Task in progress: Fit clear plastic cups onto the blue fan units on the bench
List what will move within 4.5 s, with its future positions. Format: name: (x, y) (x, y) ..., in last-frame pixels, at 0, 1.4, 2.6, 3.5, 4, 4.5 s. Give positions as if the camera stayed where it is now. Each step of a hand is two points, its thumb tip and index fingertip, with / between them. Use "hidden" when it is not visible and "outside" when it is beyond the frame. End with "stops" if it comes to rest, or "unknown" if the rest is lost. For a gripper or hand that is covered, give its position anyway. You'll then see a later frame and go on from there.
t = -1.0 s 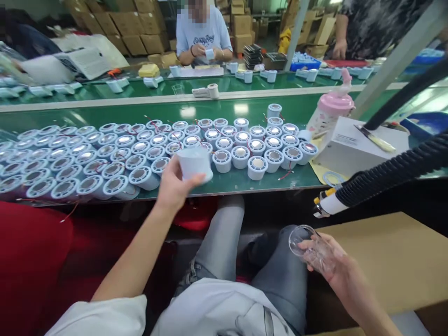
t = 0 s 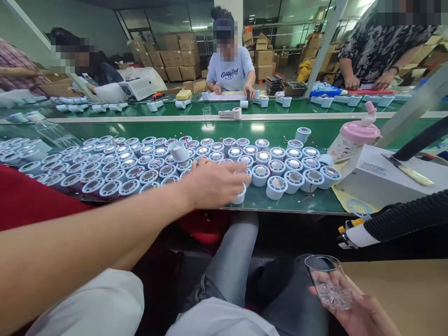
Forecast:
clear plastic cup: (329, 283) (310, 265) (318, 278) (315, 281) (317, 287) (320, 294)
light blue fan unit: hidden (288, 261) (304, 272) (305, 277) (307, 280) (309, 287)
left hand: (229, 174)/(228, 169) (303, 283)/(303, 256) (302, 304)/(318, 249) (298, 305)/(319, 255) (298, 309)/(322, 259) (299, 318)/(323, 263)
right hand: (353, 285)/(327, 276) (303, 274)/(306, 279) (318, 300)/(320, 269) (326, 270)/(316, 268) (328, 266)/(317, 277) (332, 279)/(322, 279)

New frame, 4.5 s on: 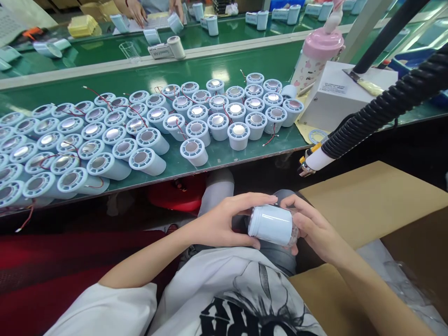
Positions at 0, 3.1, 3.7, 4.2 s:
clear plastic cup: (279, 228) (209, 66) stops
light blue fan unit: (270, 225) (208, 64) stops
light blue fan unit: (194, 152) (206, 188) (255, 213) (260, 205)
clear plastic cup: hidden (281, 226) (276, 201) (277, 206)
left hand: (261, 254)/(279, 202) (205, 175)/(215, 178) (263, 217)/(268, 210) (271, 220)/(267, 198)
right hand: (288, 213)/(281, 214) (279, 239)/(265, 216) (274, 212)/(272, 211) (270, 215)/(278, 221)

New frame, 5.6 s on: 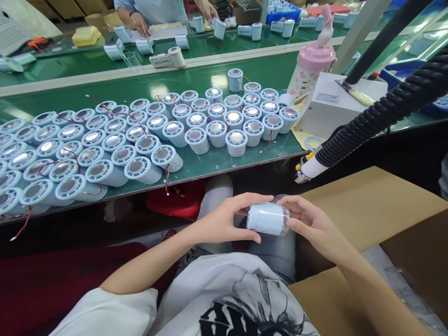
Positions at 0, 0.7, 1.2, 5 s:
light blue fan unit: (265, 218) (264, 221) (266, 221) (220, 67)
clear plastic cup: (275, 219) (275, 223) (275, 223) (220, 70)
left hand: (262, 246)/(274, 198) (260, 250)/(270, 196) (261, 250)/(275, 202) (197, 143)/(213, 152)
right hand: (282, 219)/(277, 206) (282, 233)/(279, 211) (285, 209)/(278, 211) (394, 237)/(364, 218)

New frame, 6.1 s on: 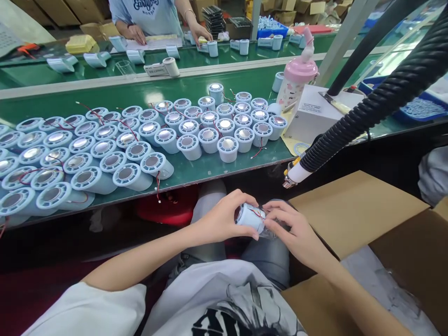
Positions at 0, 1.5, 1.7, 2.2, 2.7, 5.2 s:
light blue fan unit: (251, 218) (258, 227) (258, 227) (260, 228) (261, 233) (186, 86)
clear plastic cup: (267, 223) (267, 228) (267, 229) (268, 230) (270, 235) (187, 89)
left hand: (263, 239)/(260, 211) (253, 256)/(266, 207) (251, 256)/(266, 206) (252, 258)/(269, 208) (252, 263)/(268, 210) (190, 78)/(183, 74)
right hand: (265, 222)/(265, 233) (272, 239)/(269, 215) (273, 229)/(268, 215) (275, 215)/(267, 224) (275, 226)/(270, 224) unknown

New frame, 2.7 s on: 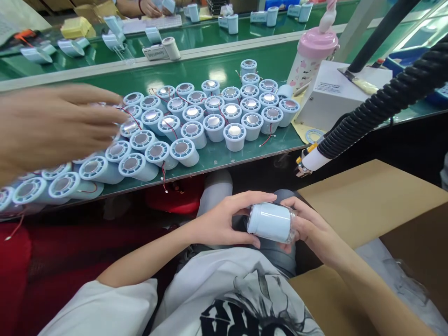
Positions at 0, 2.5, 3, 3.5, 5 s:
light blue fan unit: (270, 222) (187, 65) stops
clear plastic cup: (279, 224) (188, 68) stops
light blue fan unit: (184, 151) (184, 151) (183, 157) (180, 166) (257, 214)
clear plastic cup: hidden hidden hidden (289, 230) (266, 216)
left hand: (261, 252)/(278, 199) (191, 56)/(183, 52) (192, 166)/(166, 156) (164, 163)/(176, 155) (252, 242)/(262, 193)

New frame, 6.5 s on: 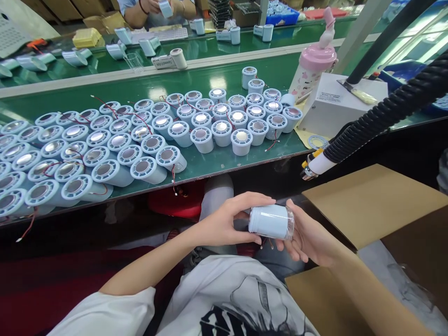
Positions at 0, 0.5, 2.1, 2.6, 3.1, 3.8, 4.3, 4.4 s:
light blue fan unit: (269, 221) (266, 218) hidden (210, 59) stops
clear plastic cup: (279, 223) (275, 220) hidden (210, 62) stops
light blue fan unit: (256, 88) (256, 88) (256, 88) (247, 94) (232, 104) (249, 201) (255, 205) (255, 208)
left hand: (263, 248)/(277, 204) (263, 239)/(269, 198) (235, 64)/(227, 68) unknown
right hand: (281, 198)/(275, 240) (279, 236)/(274, 214) unknown

